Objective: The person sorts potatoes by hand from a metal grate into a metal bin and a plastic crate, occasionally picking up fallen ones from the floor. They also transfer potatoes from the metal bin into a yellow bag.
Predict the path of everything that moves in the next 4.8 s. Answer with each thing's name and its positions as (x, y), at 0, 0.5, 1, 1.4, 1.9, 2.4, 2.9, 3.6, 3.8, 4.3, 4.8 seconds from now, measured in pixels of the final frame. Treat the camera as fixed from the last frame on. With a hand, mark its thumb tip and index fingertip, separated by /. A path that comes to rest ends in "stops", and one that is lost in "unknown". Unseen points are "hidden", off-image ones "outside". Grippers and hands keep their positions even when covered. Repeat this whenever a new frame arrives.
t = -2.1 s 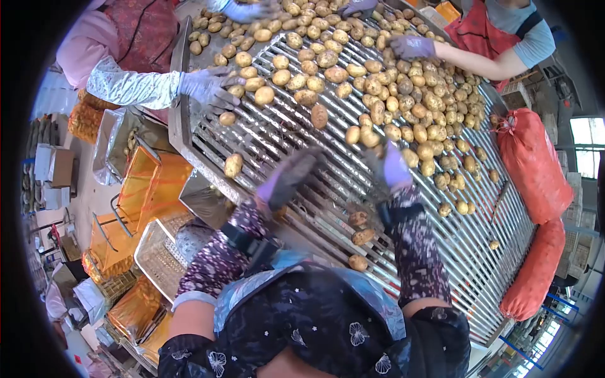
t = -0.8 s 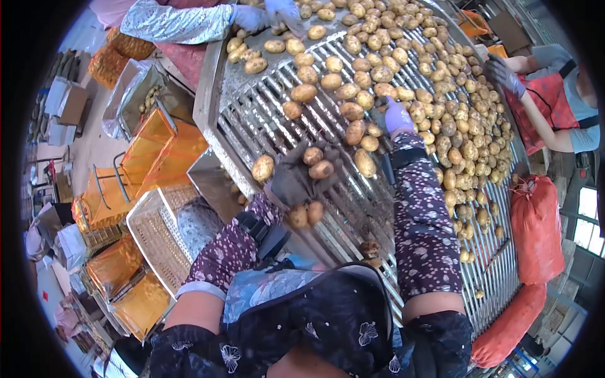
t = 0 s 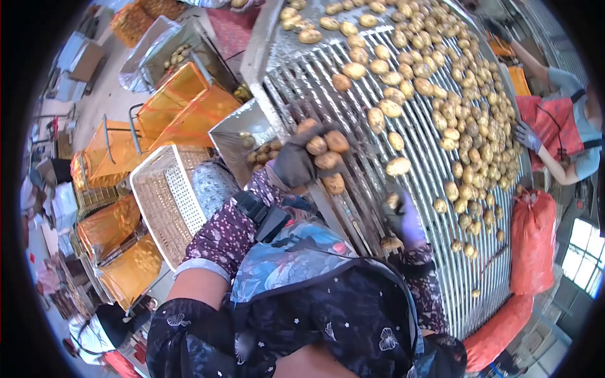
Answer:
handful of reddish potatoes: (324, 146) (234, 146) (148, 56) hidden hidden hidden hidden hidden hidden hidden hidden
reddish oval potato: hidden hidden hidden hidden (381, 117) (385, 107) (350, 136) (163, 103) hidden hidden hidden
left hand: (318, 132)/(340, 129) (217, 127)/(231, 132) (131, 54)/(145, 49) (335, 166)/(347, 147) (328, 103)/(330, 87) (396, 105)/(399, 92) (352, 116)/(365, 104) (171, 121)/(161, 115) (222, 102)/(213, 87) (404, 187)/(419, 175) (388, 123)/(398, 111)
right hand: (384, 206)/(394, 186) (292, 160)/(289, 129) (356, 182)/(354, 170) (376, 185)/(385, 175) (422, 115)/(423, 108) (411, 85)/(411, 74) (405, 95)/(412, 83) (373, 158)/(376, 140) (451, 186)/(456, 181) (450, 142)/(468, 137) (428, 106)/(439, 101)

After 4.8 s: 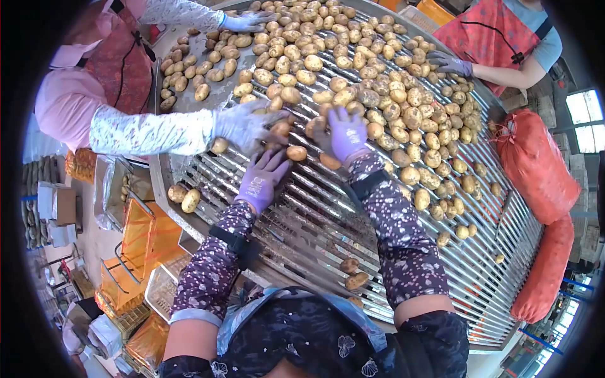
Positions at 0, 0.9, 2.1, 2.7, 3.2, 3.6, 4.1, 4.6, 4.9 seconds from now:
large brown potato: hidden (324, 168) (277, 209) (266, 238) (132, 248) hidden hidden hidden hidden
left hand: (284, 178)/(287, 160) (254, 184)/(248, 165) (258, 216)/(268, 194) (212, 234)/(235, 220) (135, 247)/(134, 242) (264, 229)/(261, 210) (262, 195)/(267, 182) (269, 206)/(278, 194) (256, 200)/(278, 194)
right hand: (317, 130)/(329, 113) (334, 115)/(339, 102) (308, 178)/(305, 156) (229, 237)/(219, 219) (283, 233)/(279, 218) (308, 232)/(307, 220) (330, 149)/(334, 141) (305, 147)/(315, 131) (309, 162)/(311, 150)

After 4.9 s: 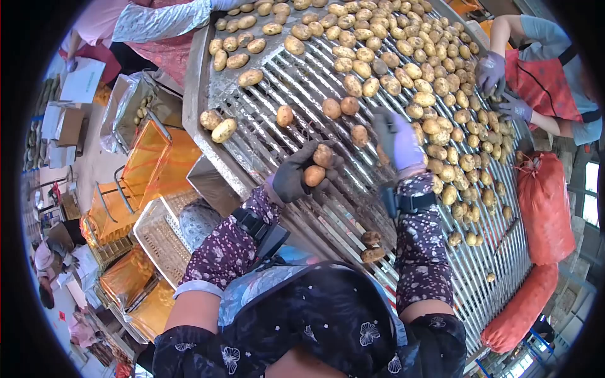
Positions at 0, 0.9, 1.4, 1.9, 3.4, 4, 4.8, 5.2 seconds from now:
handful of small reddish potatoes: (318, 166) (242, 187) hidden hidden hidden hidden hidden hidden
blemished oblong potato: hidden hidden hidden hidden (328, 159) (256, 177) (151, 267) (154, 237)
reddish brown potato: hidden hidden hidden hidden (355, 135) (279, 190) hidden hidden
left hand: (307, 144)/(332, 146) (211, 168)/(244, 159) (117, 137)/(128, 128) (332, 173)/(336, 149) (310, 139)/(337, 142) (236, 167)/(265, 152) (140, 262)/(146, 252) (132, 243)/(142, 225)
right hand: (372, 124)/(373, 114) (252, 185)/(244, 162) (347, 178)/(349, 162) (392, 174)/(403, 156) (392, 162)/(400, 150) (284, 202)/(284, 168) (226, 229)/(217, 209) (239, 237)/(231, 223)

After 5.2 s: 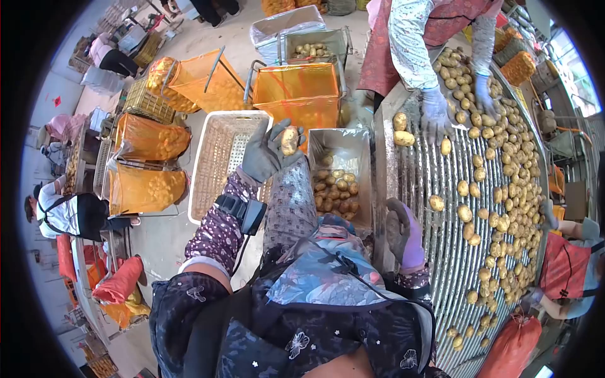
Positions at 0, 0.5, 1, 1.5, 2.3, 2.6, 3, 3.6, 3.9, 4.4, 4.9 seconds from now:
blemished oblong potato: (289, 141) (306, 140) hidden hidden hidden hidden hidden hidden hidden hidden hidden
left hand: (263, 121)/(289, 121) (302, 125)/(321, 126) (341, 78)/(348, 75) (446, 253)/(460, 249) (442, 184)/(452, 173) (443, 184)/(455, 173) (442, 178)/(452, 168) (472, 209)/(473, 207) (455, 214)/(456, 217) (460, 214)/(459, 222) (459, 208)/(463, 221)
right hand: (391, 216)/(392, 202) (401, 235)/(401, 224) (438, 258)/(441, 249) (471, 301)/(477, 304) (497, 266)/(499, 267) (491, 262)/(496, 262) (490, 251)/(494, 250) (492, 252)/(497, 248) (472, 250)/(481, 248) (480, 203)/(484, 201) (481, 253)/(490, 246)

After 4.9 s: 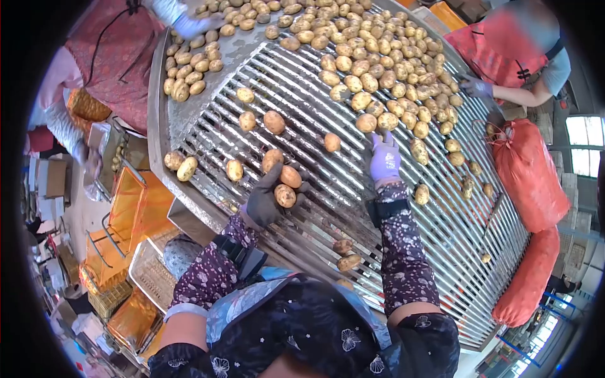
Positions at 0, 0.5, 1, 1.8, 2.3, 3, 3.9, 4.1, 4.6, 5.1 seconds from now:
handful of round brown potatoes: (287, 187) (285, 186) (257, 191) hidden hidden hidden hidden hidden hidden hidden
orange-brown potato: (273, 122) (273, 122) (273, 122) (242, 203) (137, 215) hidden hidden hidden hidden hidden
long reddish potato: hidden hidden hidden hidden hidden hidden (336, 93) (336, 93) (336, 93) (292, 153)
left hand: (274, 165)/(295, 166) (267, 158)/(296, 162) (238, 169)/(267, 167) (177, 209)/(198, 201) (134, 223)/(133, 222) (288, 174)/(295, 153) (257, 133)/(249, 113) (257, 134)/(249, 114) (257, 136)/(249, 114) (276, 131)/(298, 126)
right hand: (371, 148)/(373, 132) (385, 150)/(391, 138) (351, 163)/(351, 150) (213, 213)/(212, 198) (257, 224)/(255, 211) (426, 180)/(431, 174) (390, 109)/(400, 100) (390, 86)/(393, 82) (407, 99)/(417, 103) (320, 97)/(314, 83)

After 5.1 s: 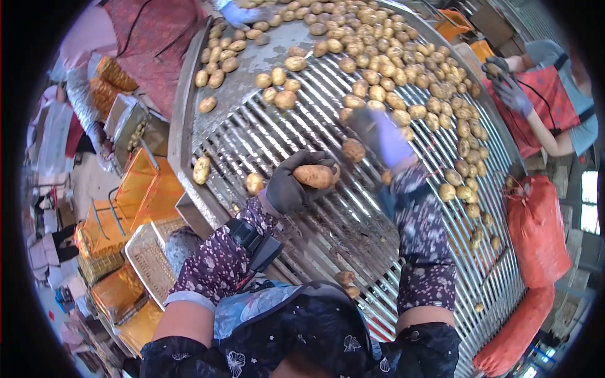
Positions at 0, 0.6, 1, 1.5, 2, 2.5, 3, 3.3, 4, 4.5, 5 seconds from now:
long reddish potato: (314, 176) (296, 189) (265, 203) (149, 195) hidden hidden hidden hidden hidden hidden hidden
mottled oval potato: hidden (355, 132) (240, 191) (139, 194) hidden hidden hidden hidden hidden hidden hidden
small round reddish potato: hidden hidden hidden hidden hidden hidden (331, 179) (331, 179) (268, 201) (162, 217) hidden
left hand: (304, 156)/(326, 153) (269, 159)/(299, 163) (221, 183)/(249, 180) (127, 198)/(139, 187) (290, 211)/(298, 193) (313, 186)/(324, 182) (293, 185)/(308, 185) (283, 192)/(298, 191) (244, 187)/(272, 189) (158, 207)/(167, 206) (217, 192)/(221, 179)
right hand: (355, 128)/(351, 112) (371, 118)/(349, 120) (267, 167)/(246, 171) (260, 225)/(259, 211) (311, 202)/(320, 187) (382, 159)/(383, 157) (368, 146)/(366, 128) (354, 155)/(358, 145) (332, 187)/(335, 175) (297, 223)/(299, 209) (392, 289)/(390, 280)

